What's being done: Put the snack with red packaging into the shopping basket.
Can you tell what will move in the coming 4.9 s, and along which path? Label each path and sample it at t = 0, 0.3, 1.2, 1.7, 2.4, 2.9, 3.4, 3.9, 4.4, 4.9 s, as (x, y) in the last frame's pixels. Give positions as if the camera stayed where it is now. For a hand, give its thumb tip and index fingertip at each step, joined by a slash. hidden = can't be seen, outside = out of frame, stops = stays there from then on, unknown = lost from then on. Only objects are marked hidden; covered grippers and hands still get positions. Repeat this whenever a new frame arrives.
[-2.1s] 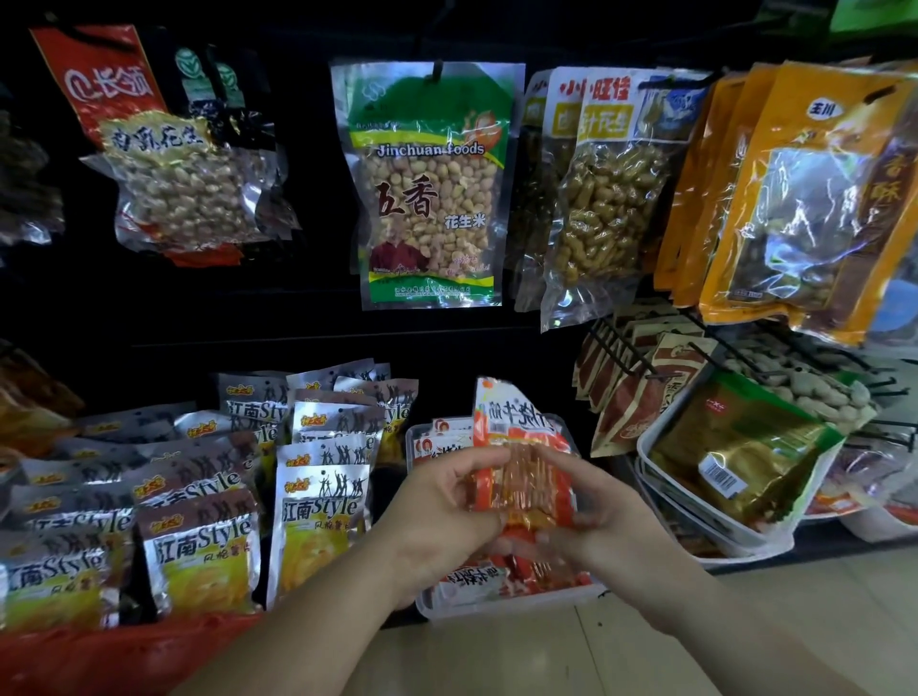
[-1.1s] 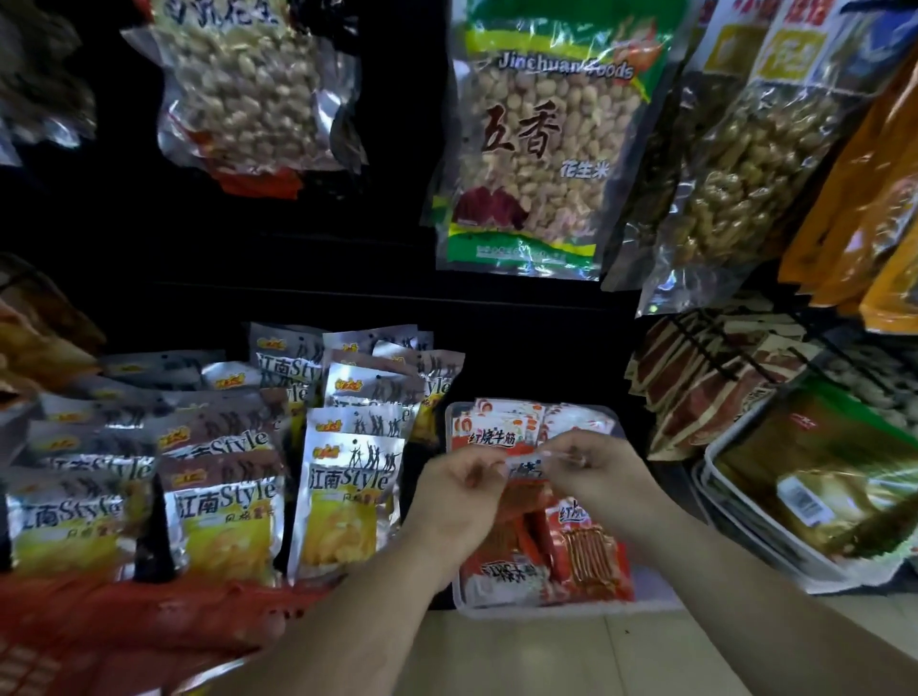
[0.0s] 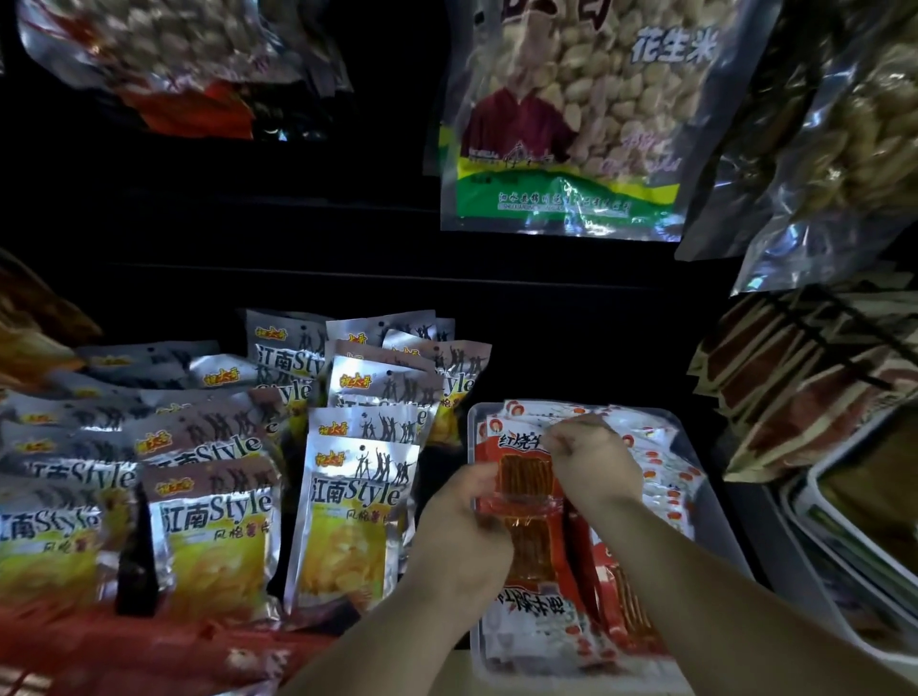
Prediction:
red and white snack packet: (525, 471) (532, 426) hidden outside outside outside outside outside (573, 535) (523, 562)
left hand: (492, 512)/(516, 469) (518, 491)/(520, 454) (765, 647)/(750, 445) (729, 598)/(771, 512) (749, 597)/(783, 504) (778, 656)/(821, 455) (744, 643)/(809, 576) (711, 572)/(741, 552) (522, 518)/(557, 521) (514, 511)/(511, 465)
right hand: (554, 438)/(545, 443) (564, 394)/(559, 397) (790, 664)/(798, 491) (765, 658)/(796, 495) (837, 599)/(867, 466) (839, 594)/(914, 471) (821, 582)/(838, 531) (828, 586)/(827, 525) (599, 468)/(596, 472) (533, 522)/(507, 512)

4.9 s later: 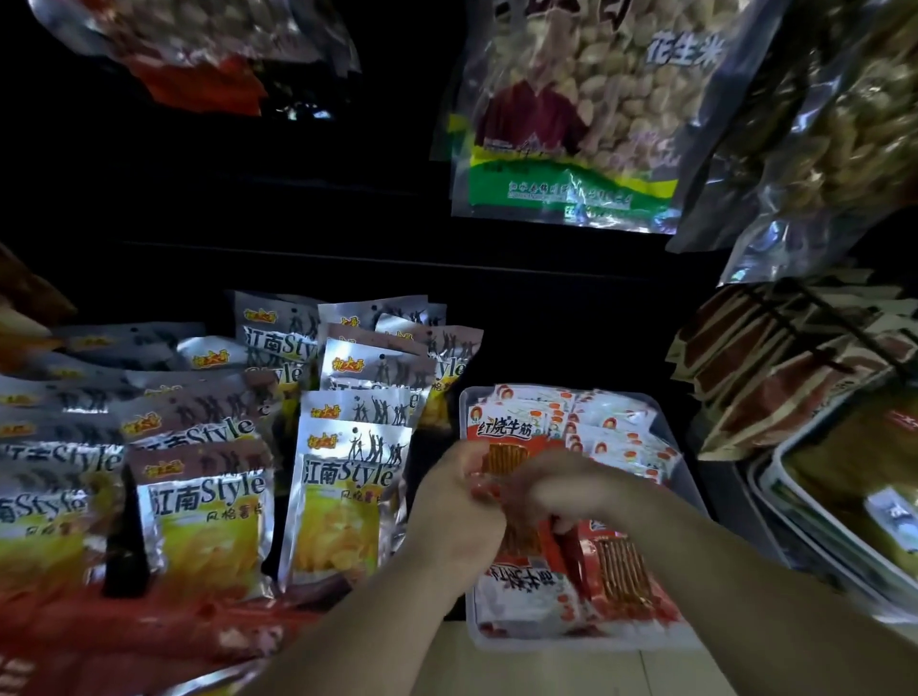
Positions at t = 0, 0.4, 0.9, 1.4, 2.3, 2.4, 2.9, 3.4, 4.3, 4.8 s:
red and white snack packet: (509, 448) (504, 451) (520, 441) (543, 497) (784, 567) (841, 650) outside (906, 643) (776, 571) (642, 521)
left hand: (509, 488)/(506, 445) (487, 472)/(493, 425) (498, 459)/(494, 441) (534, 489)/(507, 398) (693, 638)/(755, 474) (716, 647)/(832, 549) (761, 561)/(739, 537) (774, 621)/(807, 517) (686, 545)/(683, 523) (586, 566)/(581, 496)
right hand: (524, 499)/(499, 490) (537, 423)/(529, 420) (543, 393)/(561, 385) (554, 461)/(544, 409) (766, 624)/(784, 490) (804, 566)/(817, 479) (876, 545)/(870, 433) (861, 566)/(869, 519) (796, 551)/(866, 433) (691, 462)/(716, 397)

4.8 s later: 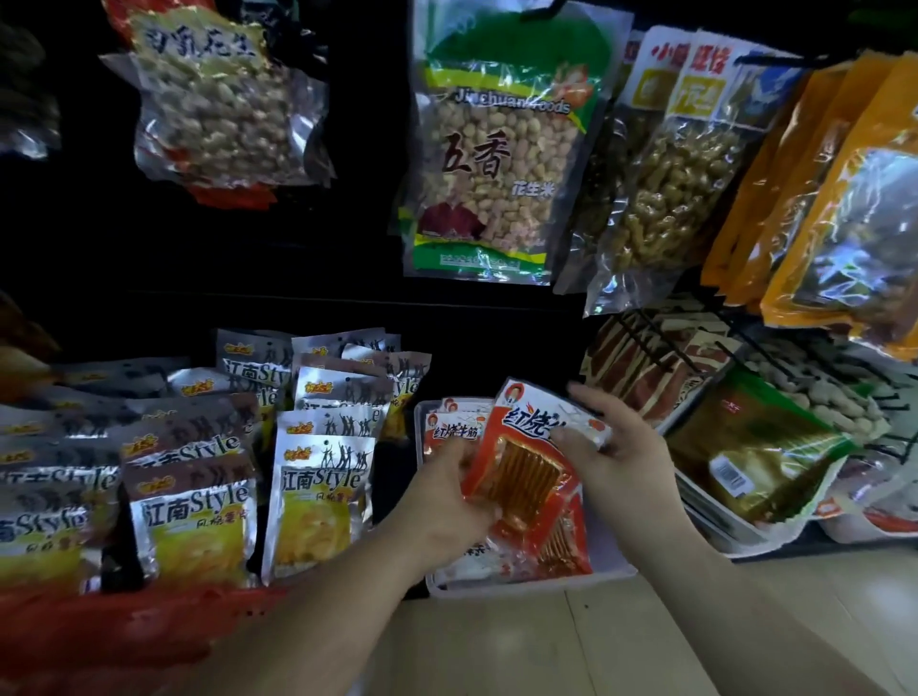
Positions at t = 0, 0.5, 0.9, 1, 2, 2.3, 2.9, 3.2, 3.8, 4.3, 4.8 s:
red and white snack packet: (526, 466) (454, 503) (451, 498) (451, 498) hidden hidden hidden hidden hidden hidden hidden
red and white snack packet: (453, 438) (453, 438) (445, 439) (446, 441) (507, 481) (597, 538) (614, 454) (589, 440) (615, 499) (607, 509) (619, 469)
left hand: (501, 509)/(495, 462) (445, 493)/(446, 471) (431, 476)/(437, 450) (429, 469)/(436, 440) (496, 444)/(501, 416) (571, 484)/(579, 420) (573, 516)/(587, 450) (559, 498)/(584, 473) (574, 509)/(580, 464) (567, 505)/(573, 416) (574, 497)/(606, 427)
right hand: (557, 429)/(567, 387) (469, 508)/(451, 500) (457, 425)/(455, 399) (453, 432)/(456, 401) (545, 429)/(540, 419) (608, 495)/(602, 452) (611, 510)/(617, 435) (612, 474)/(617, 426) (621, 507)/(606, 434) (607, 490)/(608, 435) (638, 452)/(644, 401)

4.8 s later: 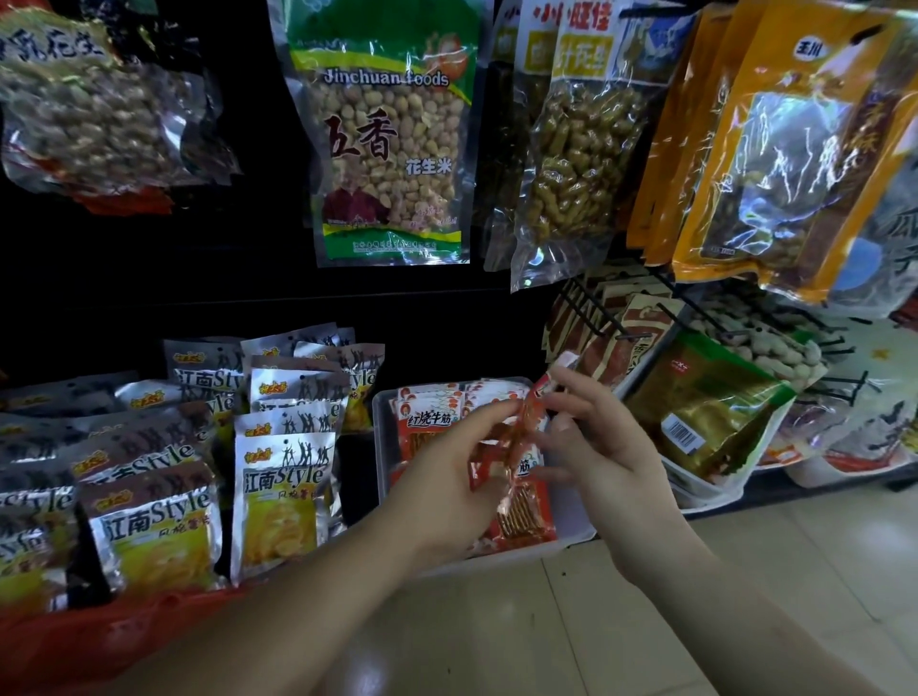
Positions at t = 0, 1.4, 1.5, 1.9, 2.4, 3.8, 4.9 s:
red and white snack packet: (528, 438) (391, 452) (398, 462) (411, 476) (419, 473) hidden hidden
red and white snack packet: (430, 433) (430, 433) (430, 433) (430, 433) (429, 437) (515, 501) (578, 450)
left hand: (505, 470)/(527, 398) (386, 468)/(385, 444) (390, 463)/(391, 440) (395, 463)/(391, 436) (398, 451)/(399, 428) (492, 468)/(507, 382) (582, 505)/(568, 496)
right hand: (558, 420)/(557, 369) (439, 423)/(422, 408) (431, 454)/(410, 446) (442, 483)/(421, 489) (441, 407)/(443, 404) (537, 482)/(520, 381) (584, 420)/(583, 370)

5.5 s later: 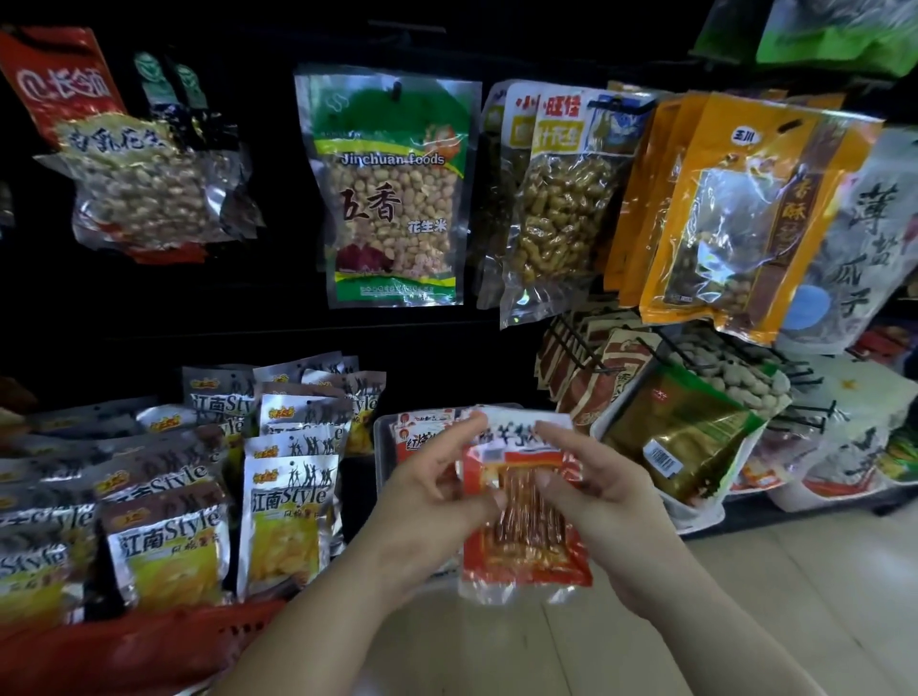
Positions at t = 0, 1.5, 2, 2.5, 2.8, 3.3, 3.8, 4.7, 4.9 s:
red and white snack packet: (522, 505) (411, 481) (410, 497) (410, 497) (410, 497) hidden hidden hidden hidden
red and white snack packet: (426, 452) (426, 452) (423, 449) (422, 445) (413, 451) (478, 485) (492, 448) (509, 459) (489, 483)
left hand: (502, 501)/(494, 417) (388, 466)/(384, 447) (364, 473)/(366, 439) (364, 473)/(371, 444) (384, 430)/(372, 426) (448, 461)/(465, 403) (467, 462)/(482, 424) (492, 506)/(508, 476) (460, 459)/(460, 415)
right hand: (542, 474)/(536, 427) (434, 449)/(423, 445) (426, 435)/(423, 417) (437, 430)/(429, 430) (418, 413)/(422, 399) (485, 454)/(460, 414) (507, 471)/(509, 426) (516, 441)/(512, 389) (522, 463)/(509, 406)

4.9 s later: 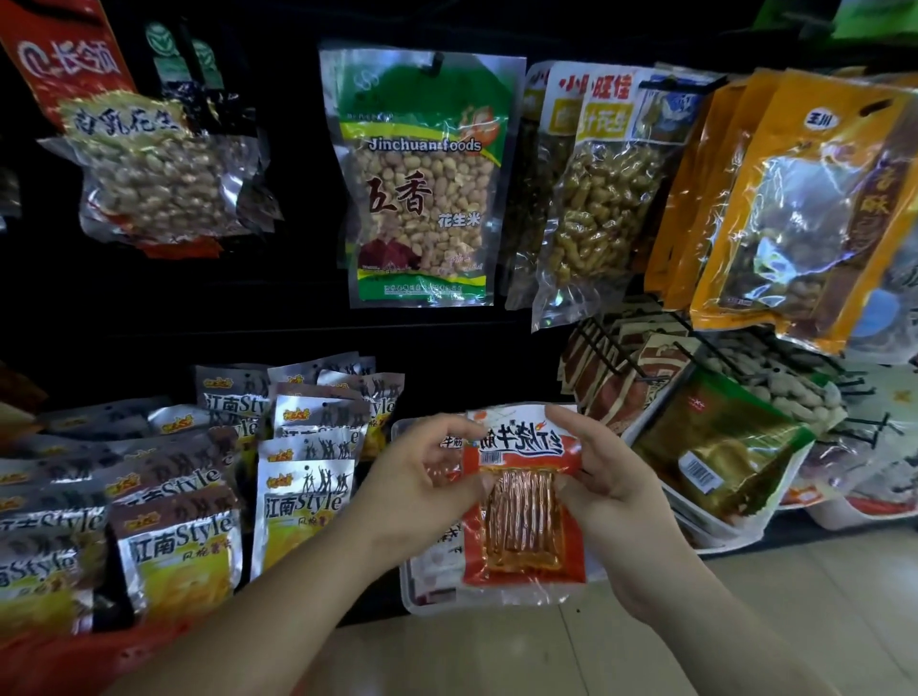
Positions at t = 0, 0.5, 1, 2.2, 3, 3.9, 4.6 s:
red and white snack packet: (522, 502) (532, 483) (527, 447) (416, 466) (418, 487) hidden hidden
red and white snack packet: (443, 452) (443, 452) hidden hidden (427, 446) (444, 482) (516, 484)
left hand: (492, 476)/(492, 428) (490, 534)/(510, 462) (528, 503)/(539, 448) (404, 500)/(408, 462) (402, 485)/(394, 436) (444, 453)/(448, 412) (503, 509)/(520, 433)
right hand: (559, 481)/(545, 418) (543, 477)/(548, 423) (535, 504)/(528, 425) (449, 436)/(446, 437) (444, 445)/(444, 437) (481, 461)/(472, 430) (536, 455)/(530, 407)

